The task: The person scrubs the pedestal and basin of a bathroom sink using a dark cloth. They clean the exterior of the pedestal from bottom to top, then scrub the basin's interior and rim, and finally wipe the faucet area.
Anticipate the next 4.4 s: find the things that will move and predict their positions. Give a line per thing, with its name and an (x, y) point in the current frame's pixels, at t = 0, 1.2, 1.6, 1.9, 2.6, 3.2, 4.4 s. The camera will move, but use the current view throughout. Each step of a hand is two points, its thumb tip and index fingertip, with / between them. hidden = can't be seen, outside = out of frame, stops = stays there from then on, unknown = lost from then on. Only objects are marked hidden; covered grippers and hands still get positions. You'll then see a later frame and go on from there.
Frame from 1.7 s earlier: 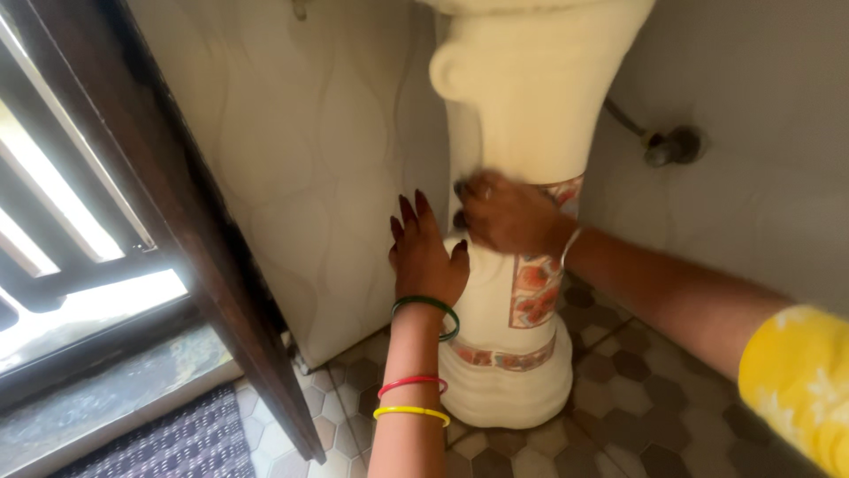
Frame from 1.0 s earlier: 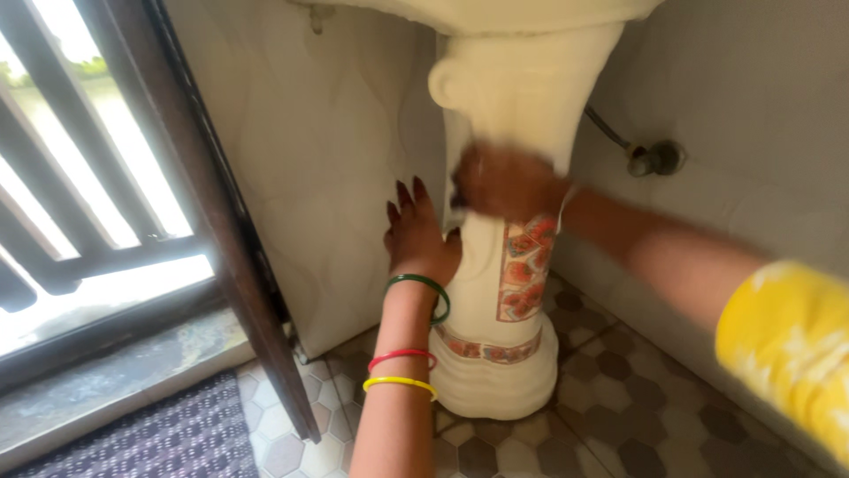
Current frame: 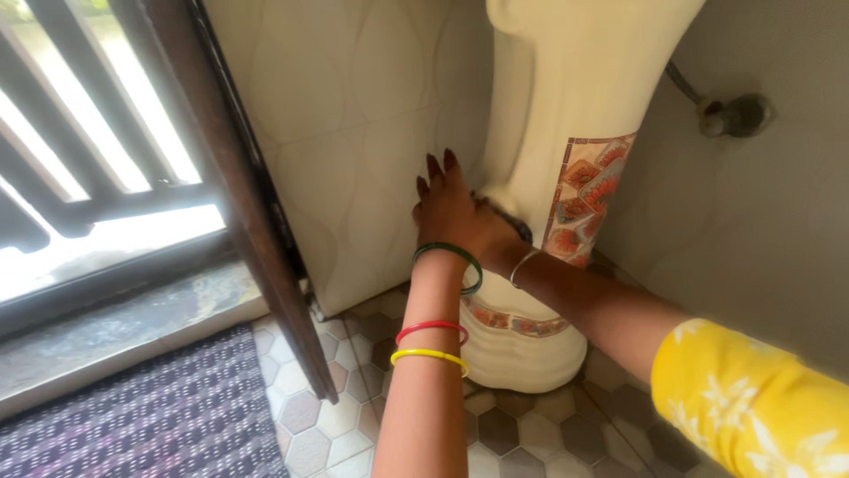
dark checkered cloth: (511, 222) (513, 129) (507, 159) (519, 221) (528, 216) (562, 151) (495, 262)
left hand: (483, 202)/(444, 149) (482, 209)/(444, 166) (481, 211)/(443, 165) (482, 206)/(443, 167) (483, 213)/(449, 170) (495, 234)/(480, 189) (471, 253)/(449, 212)
right hand: (452, 227)/(441, 203) (510, 189)/(511, 153) (482, 214)/(488, 196) (474, 225)/(474, 208) (568, 236)/(526, 235) (567, 200)/(555, 162) (510, 293)/(485, 271)

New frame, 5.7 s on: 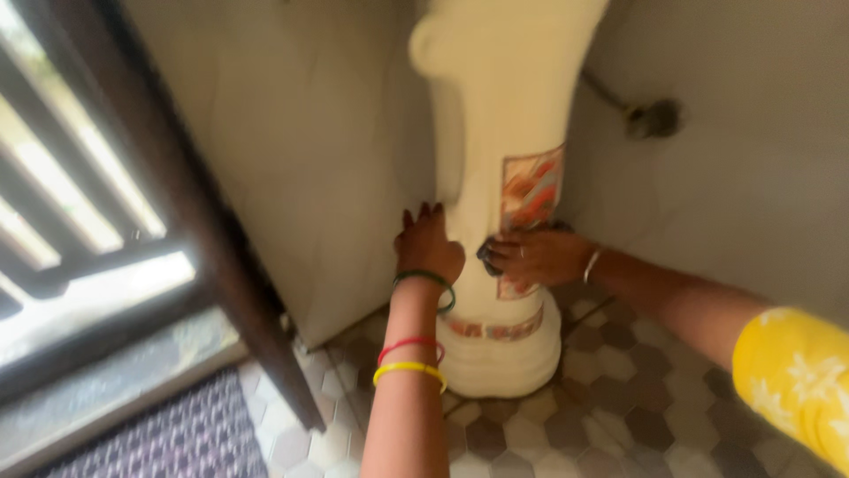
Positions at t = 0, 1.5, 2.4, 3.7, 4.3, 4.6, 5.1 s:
dark checkered cloth: (494, 254) (529, 216) (514, 189) (531, 328) (529, 322) (522, 313) (466, 323)
left hand: (449, 242)/(437, 201) (472, 231)/(441, 166) (471, 259)/(451, 188) (486, 350)/(440, 320) (468, 342)/(438, 307) (461, 340)/(433, 312) (429, 347)/(409, 325)
right hand: (518, 276)/(494, 261) (519, 208)/(529, 205) (515, 162)/(544, 132) (509, 334)/(535, 268) (509, 319)/(526, 280) (503, 343)/(532, 309) (466, 356)/(464, 321)

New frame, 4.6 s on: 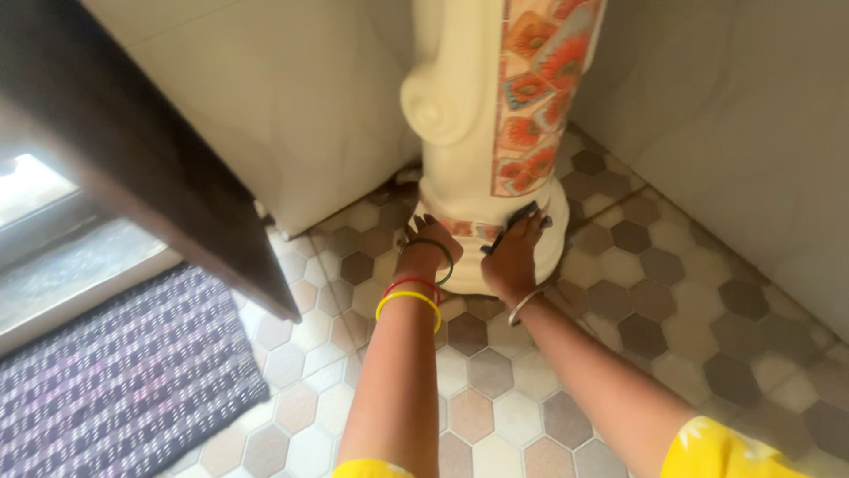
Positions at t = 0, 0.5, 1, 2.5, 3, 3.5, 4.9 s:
dark checkered cloth: (517, 219) (455, 228) (421, 208) outside (488, 151) outside (552, 113)
left hand: (449, 244)/(422, 213) (415, 249)/(396, 225) (414, 231)/(392, 214) (442, 152)/(399, 65) (438, 153)/(419, 69) (444, 146)/(425, 61) (469, 175)/(432, 93)
right hand: (493, 250)/(528, 216) (452, 261)/(453, 225) (424, 244)/(411, 221) (515, 27)/outside (496, 170)/(472, 133) (474, 12)/outside (577, 81)/(569, 77)

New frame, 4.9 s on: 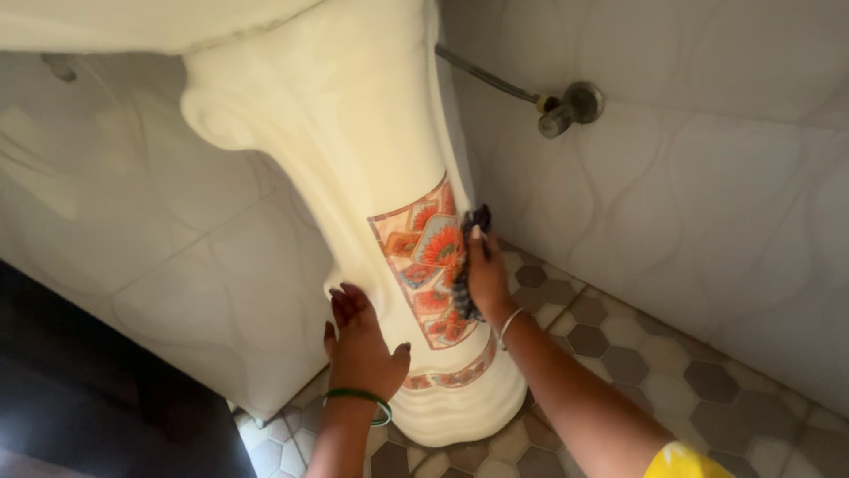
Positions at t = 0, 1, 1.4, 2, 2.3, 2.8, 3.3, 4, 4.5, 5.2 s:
dark checkered cloth: (468, 260) (440, 271) (436, 285) (367, 236) (430, 316) (320, 203) (415, 273) (430, 311) (360, 223) (443, 333)
left hand: (407, 347)/(346, 284) (398, 355)/(348, 289) (388, 353)/(341, 288) (378, 333)/(312, 281) (370, 330)/(299, 284) (347, 333)/(284, 287) (344, 334)/(282, 296) (343, 338)/(279, 297) (359, 358)/(333, 310) (357, 365)/(336, 327)
right hand: (476, 231)/(472, 225) (408, 282)/(469, 240) (409, 292)/(462, 251) (356, 293)/(330, 244) (428, 350)/(390, 339) (351, 243)/(301, 213) (346, 323)/(337, 284) (408, 347)/(383, 335) (399, 230)/(347, 233) (445, 377)/(406, 354)

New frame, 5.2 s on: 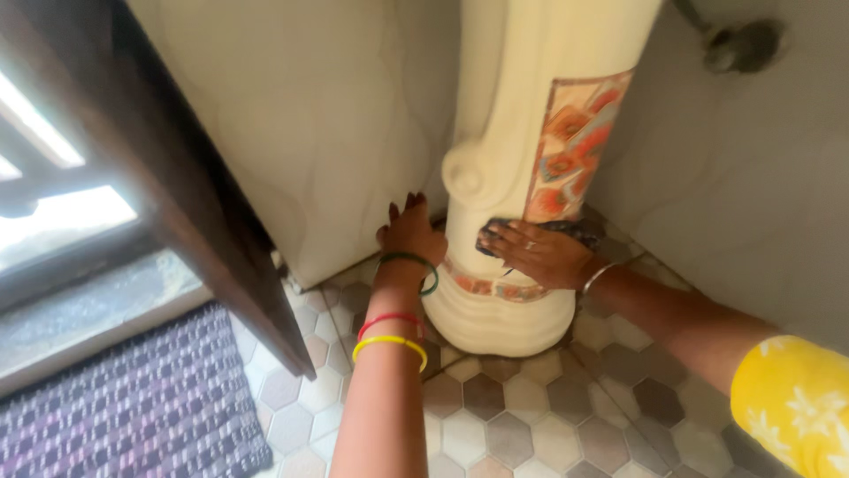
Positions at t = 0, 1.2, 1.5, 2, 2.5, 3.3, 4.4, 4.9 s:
dark checkered cloth: (524, 232) (533, 146) outside outside outside outside outside outside
left hand: (430, 234)/(417, 193) (418, 223)/(415, 188) (442, 198)/(429, 131) (650, 18)/outside outside unknown
right hand: (508, 273)/(483, 239) (551, 193)/(506, 177) (583, 41)/outside outside outside outside outside outside

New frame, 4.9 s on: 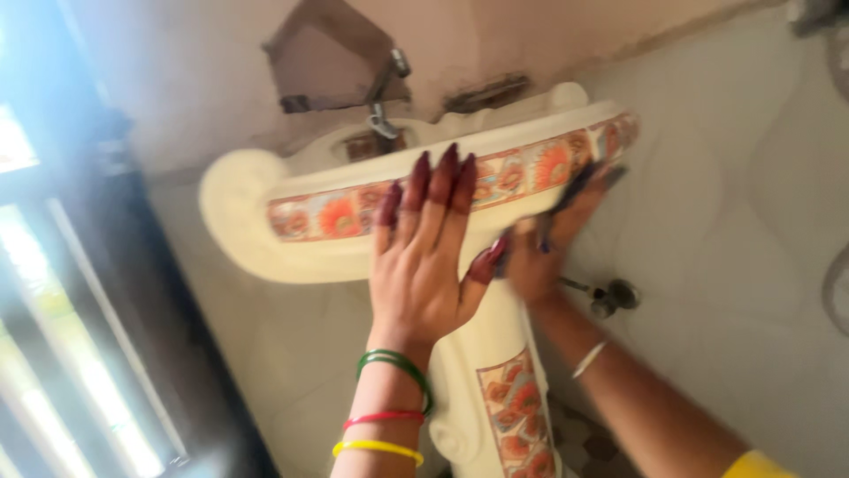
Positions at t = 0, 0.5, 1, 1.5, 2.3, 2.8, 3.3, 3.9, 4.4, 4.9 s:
dark checkered cloth: (557, 210) (457, 233) (353, 259) (474, 269) (460, 250) (405, 262) (404, 267) (502, 237) (383, 263) (449, 251)
left hand: (496, 240)/(461, 158) (383, 311)/(288, 245) (283, 422)/(202, 381) (348, 412)/(279, 369) (349, 416)/(296, 374) (361, 423)/(305, 380) (388, 412)/(329, 371) (395, 413)/(335, 373) (396, 400)/(333, 362) (390, 402)/(328, 359)
right hand: (522, 223)/(601, 175) (421, 254)/(482, 210) (357, 287)/(289, 280) (467, 295)/(413, 293) (436, 287)/(389, 289) (396, 293)/(336, 301) (381, 297)/(325, 302) (473, 267)/(428, 277) (366, 288)/(310, 296) (426, 283)/(374, 293)

